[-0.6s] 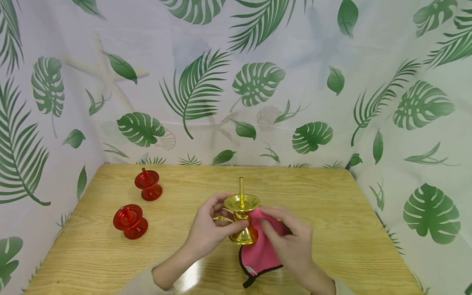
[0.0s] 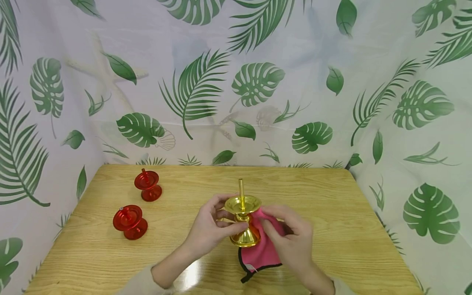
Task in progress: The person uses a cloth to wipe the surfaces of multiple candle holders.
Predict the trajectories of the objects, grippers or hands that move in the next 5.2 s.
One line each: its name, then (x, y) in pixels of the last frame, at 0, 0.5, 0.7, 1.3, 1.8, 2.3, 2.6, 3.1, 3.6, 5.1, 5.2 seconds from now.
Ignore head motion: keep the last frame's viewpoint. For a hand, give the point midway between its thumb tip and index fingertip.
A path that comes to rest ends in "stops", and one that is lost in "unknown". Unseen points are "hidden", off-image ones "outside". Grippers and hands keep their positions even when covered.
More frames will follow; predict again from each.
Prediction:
gold candle holder: (243, 217) (239, 213) (239, 214) (241, 217) (214, 198) (202, 183) (202, 182) (207, 189) (211, 190) stops
pink cloth with black trim: (262, 245) (253, 232) (253, 234) (265, 244) (272, 233) (283, 230) (288, 228) (290, 229) stops
left hand: (250, 204) (244, 202) (244, 203) (245, 205) (222, 189) (210, 176) (210, 175) (214, 182) (219, 184) (155, 196) (147, 198)
right hand: (266, 210) (257, 220) (258, 222) (268, 209) (280, 202) (293, 198) (297, 197) stops

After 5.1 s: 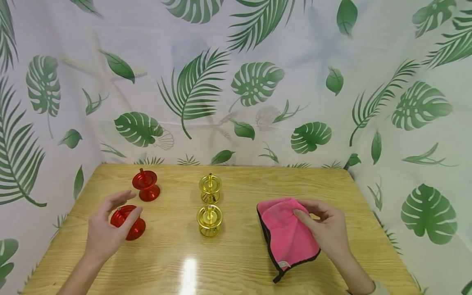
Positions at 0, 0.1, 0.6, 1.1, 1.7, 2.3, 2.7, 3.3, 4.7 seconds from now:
red candle holder: (128, 222) (128, 222) (128, 222) (128, 222) (128, 222) (131, 218) (148, 211) (181, 206) (235, 220)
pink cloth with black trim: (288, 232) (288, 232) (287, 232) (287, 233) (286, 233) (284, 232) (283, 232) (278, 230) (266, 242)
left hand: (154, 196) (145, 198) (137, 207) (140, 211) (143, 212) (148, 209) (164, 203) (197, 201) (247, 216)

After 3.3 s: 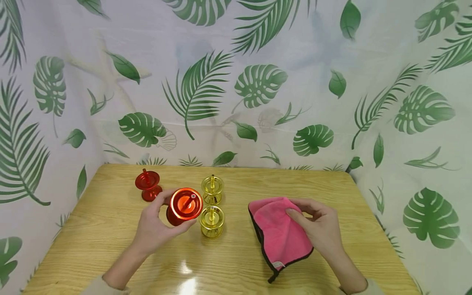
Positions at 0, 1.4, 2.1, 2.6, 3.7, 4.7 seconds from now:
red candle holder: (184, 206) (238, 221) (236, 228) stops
pink cloth with black trim: (280, 232) (268, 243) (263, 247) (261, 246) (264, 253) (259, 250)
left hand: (199, 201) (249, 217) (251, 225) (248, 224) stops
right hand: (291, 200) (263, 207) (253, 227) (259, 230) (250, 218) (251, 225)

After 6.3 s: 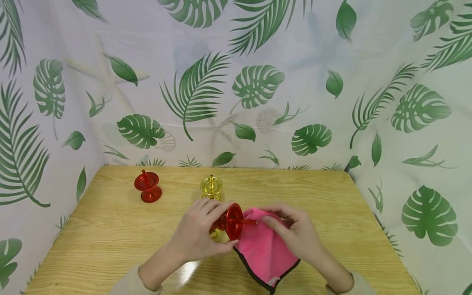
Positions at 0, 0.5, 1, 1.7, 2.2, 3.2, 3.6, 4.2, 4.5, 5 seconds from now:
pink cloth with black trim: (265, 249) (259, 241) (251, 257) (252, 255) (261, 249) (252, 252) (261, 249) (253, 255) (253, 245) (255, 246)
right hand: (266, 209) (263, 211) (248, 222) (251, 225) (267, 217) (250, 226) (265, 217) (253, 223) (253, 228) (256, 228)

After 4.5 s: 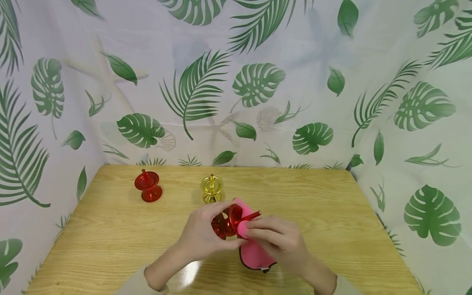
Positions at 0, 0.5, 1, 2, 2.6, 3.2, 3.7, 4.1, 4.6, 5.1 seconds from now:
pink cloth with black trim: (254, 246) (255, 246) (253, 258) (263, 242) (258, 242) (261, 244) (261, 244) (258, 247) (260, 245) (262, 243)
left hand: (249, 217) (251, 220) (249, 216) (243, 208) (247, 200) (247, 206) stops
right hand: (254, 228) (256, 228) (255, 224) (274, 214) (266, 214) (265, 211) (264, 211) (254, 212) (259, 211) (264, 210)

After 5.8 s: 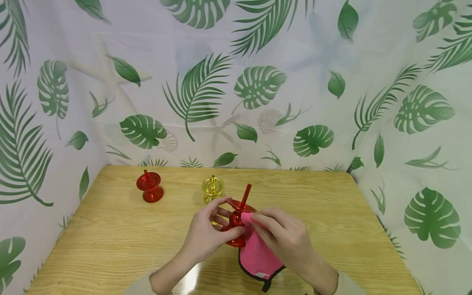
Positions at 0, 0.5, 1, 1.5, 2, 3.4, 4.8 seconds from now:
red candle holder: (236, 219) (236, 215) (230, 215) (239, 228) (243, 238) (237, 229) (243, 237)
pink cloth with black trim: (258, 251) (265, 239) (271, 234) (269, 237) (275, 243) (261, 214) (269, 238)
left hand: (246, 207) (244, 203) (239, 211) (246, 223) (250, 231) (246, 224) (249, 231)
right hand: (257, 214) (269, 204) (275, 201) (264, 204) (262, 211) (263, 232) (262, 215)

